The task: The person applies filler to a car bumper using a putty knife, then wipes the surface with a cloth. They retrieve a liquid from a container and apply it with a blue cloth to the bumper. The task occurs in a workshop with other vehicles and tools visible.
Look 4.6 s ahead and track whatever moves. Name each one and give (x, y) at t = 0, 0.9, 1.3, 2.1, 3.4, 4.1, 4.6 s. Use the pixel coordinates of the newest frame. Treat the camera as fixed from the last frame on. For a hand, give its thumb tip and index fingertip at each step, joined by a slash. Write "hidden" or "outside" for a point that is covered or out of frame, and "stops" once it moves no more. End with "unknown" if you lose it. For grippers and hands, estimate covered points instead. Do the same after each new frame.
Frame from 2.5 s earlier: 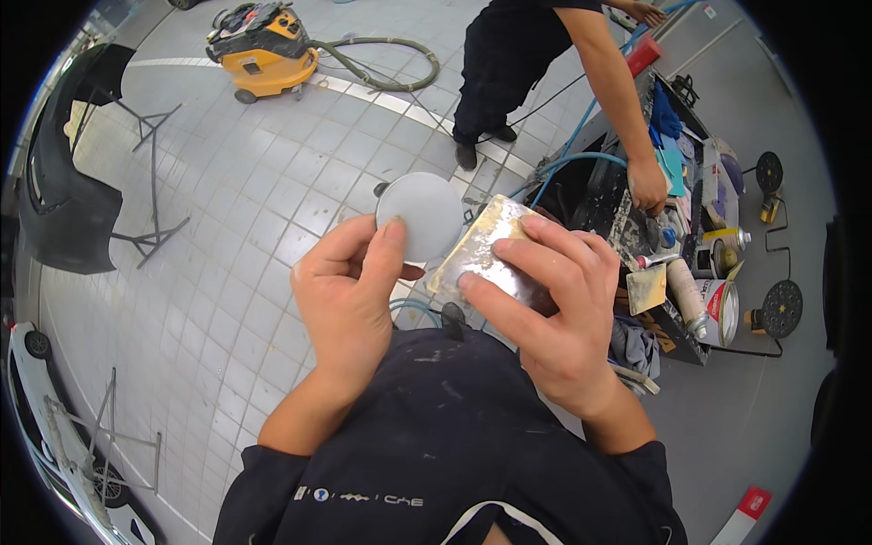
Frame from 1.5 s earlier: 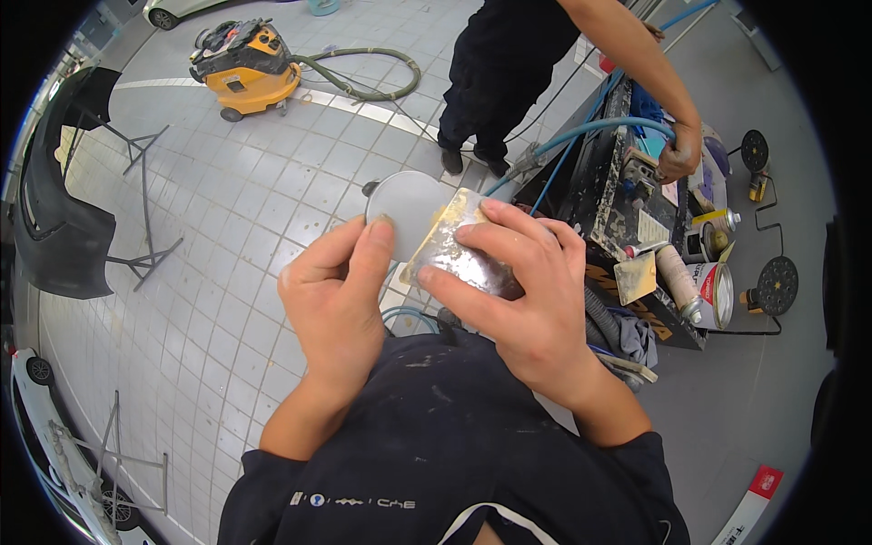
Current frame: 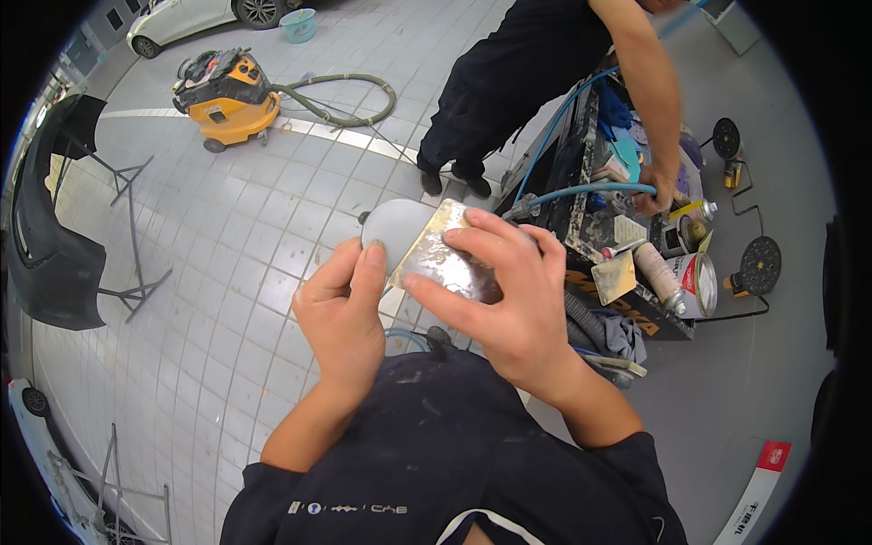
round gray plastic cap: (401, 237) (403, 222) (375, 206) (391, 202) (413, 190) (564, 226) (619, 208)
metal putty scraper: (447, 255) (453, 243) (437, 277) (442, 254) (522, 292) (593, 312) (586, 325)
left hand: (370, 250)/(385, 264) (373, 228)/(391, 253) (341, 215)/(365, 225) (354, 209)/(382, 219) (380, 192)/(406, 200) (564, 218)/(551, 223) (618, 203)/(610, 194)
right hand: (461, 304)/(421, 287) (462, 297)/(429, 279) (454, 313)/(423, 301) (458, 296)/(426, 283) (528, 318)/(527, 285) (601, 317)/(593, 297) (591, 333)/(581, 313)

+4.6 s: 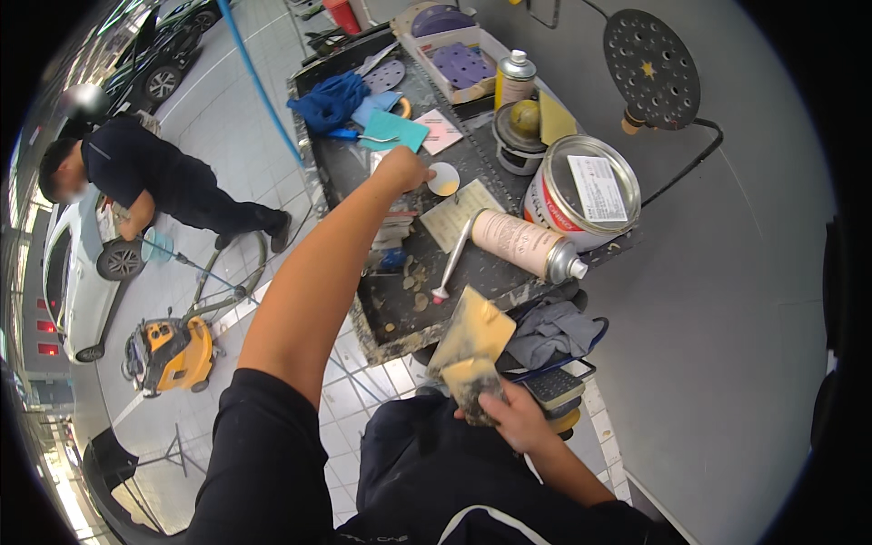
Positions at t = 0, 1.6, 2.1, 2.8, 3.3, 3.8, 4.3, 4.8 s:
metal putty scraper: (474, 388) outside outside outside outside outside outside outside
scraper with yellow filler blob: (473, 331) outside outside outside outside outside outside outside
left hand: (432, 178)/(420, 177) outside outside outside outside outside outside outside
right hand: (480, 400)/(465, 375) (198, 544)/(197, 543) outside outside outside outside outside outside

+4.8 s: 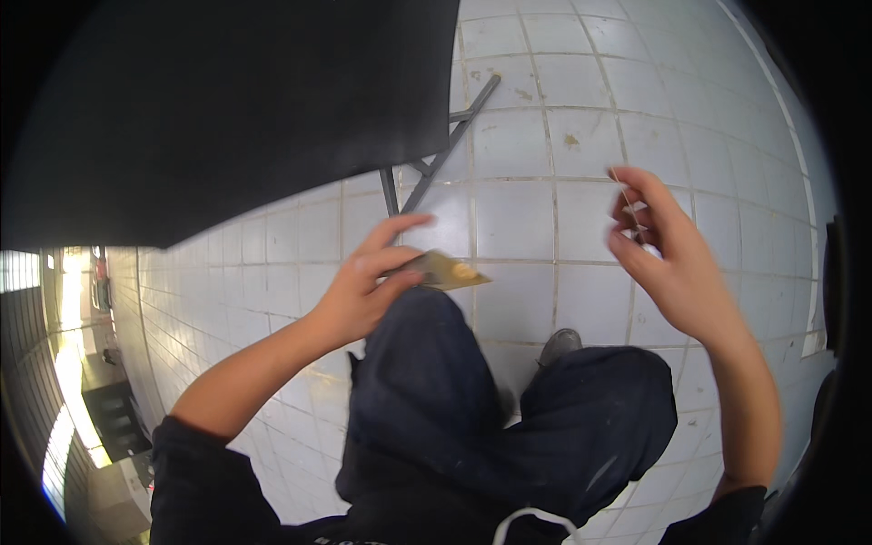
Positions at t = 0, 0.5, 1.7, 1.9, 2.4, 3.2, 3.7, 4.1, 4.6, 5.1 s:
metal putty scraper: (631, 211) (445, 181) (474, 185) (499, 226) (462, 199) (471, 192) (458, 197) (499, 252) (536, 195) (426, 226)
scraper with yellow filler blob: (443, 271) (369, 276) (334, 252) (336, 256) (337, 265) (340, 272) (342, 266) (339, 252) (353, 242) (354, 193)
left hand: (407, 274)/(433, 270) (361, 252)/(382, 258) (343, 256)/(358, 232) (348, 268)/(361, 234) (351, 278)/(361, 240) (351, 288)/(363, 246) (350, 277)/(366, 243) (346, 247)/(362, 239) (360, 239)/(374, 232) (342, 209)/(348, 167)
right hand: (602, 254)/(610, 191) (375, 202)/(466, 140) (436, 188)/(479, 147) (487, 218)/(504, 205) (455, 201)/(477, 182) (472, 196)/(504, 177) (456, 206)/(481, 185) (437, 222)/(509, 219) (502, 178)/(539, 187) (421, 249)/(410, 246)

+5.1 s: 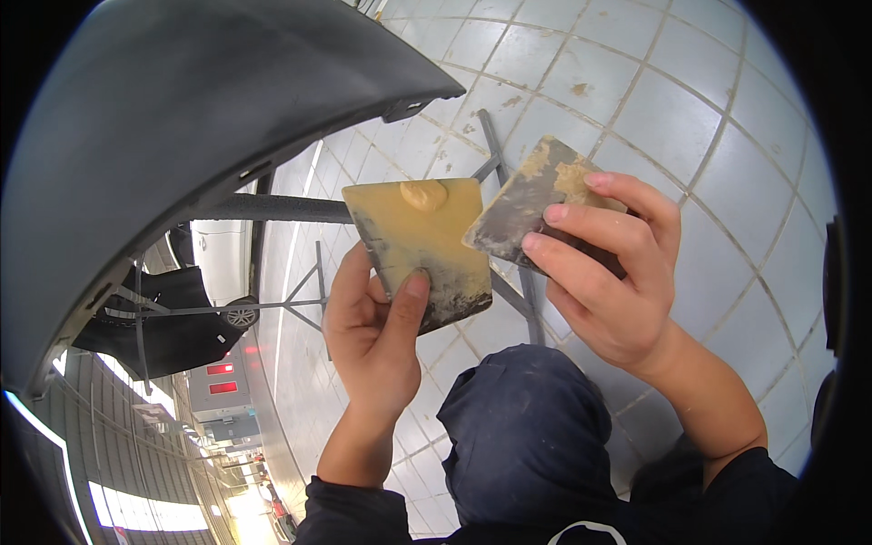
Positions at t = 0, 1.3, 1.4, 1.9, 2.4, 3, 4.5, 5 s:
metal putty scraper: (542, 207) (446, 192) (446, 193) (428, 147) (419, 146) (413, 149) outside outside
scraper with yellow filler blob: (420, 249) (290, 342) (277, 368) (290, 387) (281, 387) (281, 404) (473, 250) (466, 270)
left hand: (419, 282)/(387, 224) (289, 346)/(281, 282) (264, 371)/(259, 296) (296, 404)/(263, 319) (204, 351)/(268, 336) (250, 393)/(257, 315) (405, 253)/(427, 223) (397, 265)/(426, 259)
right hand: (565, 255)/(544, 243) (421, 236)/(456, 183) (414, 238)/(447, 184) (386, 208)/(412, 161) (374, 226)/(374, 205) (366, 247)/(343, 261) (599, 2)/outside (560, 1)/outside

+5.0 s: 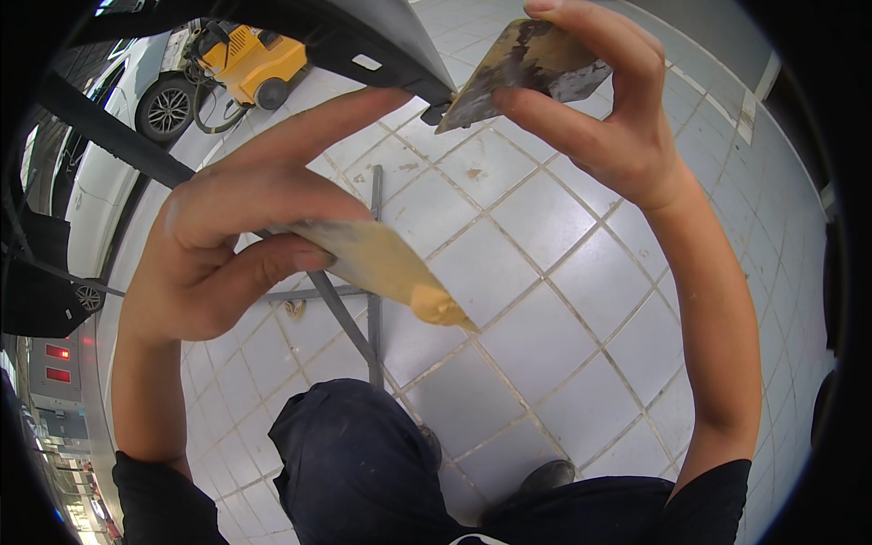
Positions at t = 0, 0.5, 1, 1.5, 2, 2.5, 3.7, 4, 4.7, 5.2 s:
metal putty scraper: (525, 72) (551, 75) (582, 81) (572, 91) (561, 102) (564, 92) (543, 95) (515, 116) (541, 128) (547, 119)
scraper with yellow filler blob: (377, 266) (379, 269) (379, 267) (399, 257) (404, 256) (404, 258) (397, 257) (382, 265) (379, 275) (366, 278)
left hand: (319, 248)/(349, 248) (312, 256)/(359, 237) (312, 261)/(363, 232) (327, 250)/(373, 248) (331, 253)/(388, 215) (331, 255)/(387, 224) (335, 260)/(378, 216) (328, 263)/(361, 234) (350, 259)/(358, 239) (323, 256)/(357, 248)
right hand: (513, 101)/(517, 80) (541, 92)/(581, 32) (565, 114)/(573, 100) (544, 140)/(529, 128) (561, 125)/(530, 135) (543, 110)/(522, 116) (570, 143)/(539, 116) (559, 148)/(521, 127) (568, 161)/(547, 137) (570, 156)/(557, 127)

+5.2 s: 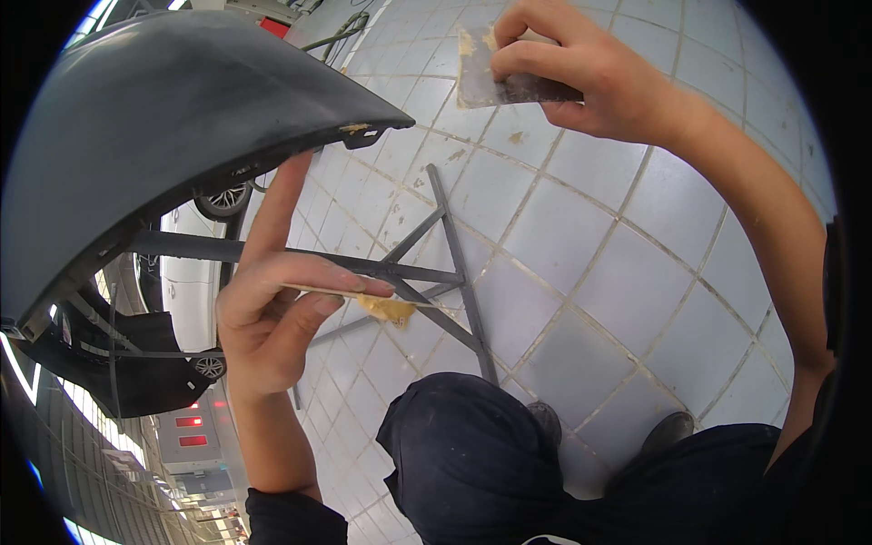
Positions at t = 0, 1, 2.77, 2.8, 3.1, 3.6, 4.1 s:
metal putty scraper: (501, 71) (533, 219) (518, 181) (515, 183) (514, 197) (472, 120) (438, 133)
scraper with yellow filler blob: (371, 297) (480, 271) (448, 262) (449, 262) (403, 264) (439, 251) (496, 251)
left hand: (333, 291)/(352, 277) (464, 273)/(473, 241) (435, 282)/(409, 242) (435, 283)/(410, 243) (402, 294)/(367, 256) (420, 269)/(409, 240) (458, 267)/(460, 246)
right hand: (549, 94)/(510, 75) (554, 221)/(544, 202) (583, 203)/(536, 200) (580, 204)/(531, 206) (563, 212)/(534, 212) (507, 133)/(463, 96) (450, 181)/(416, 125)

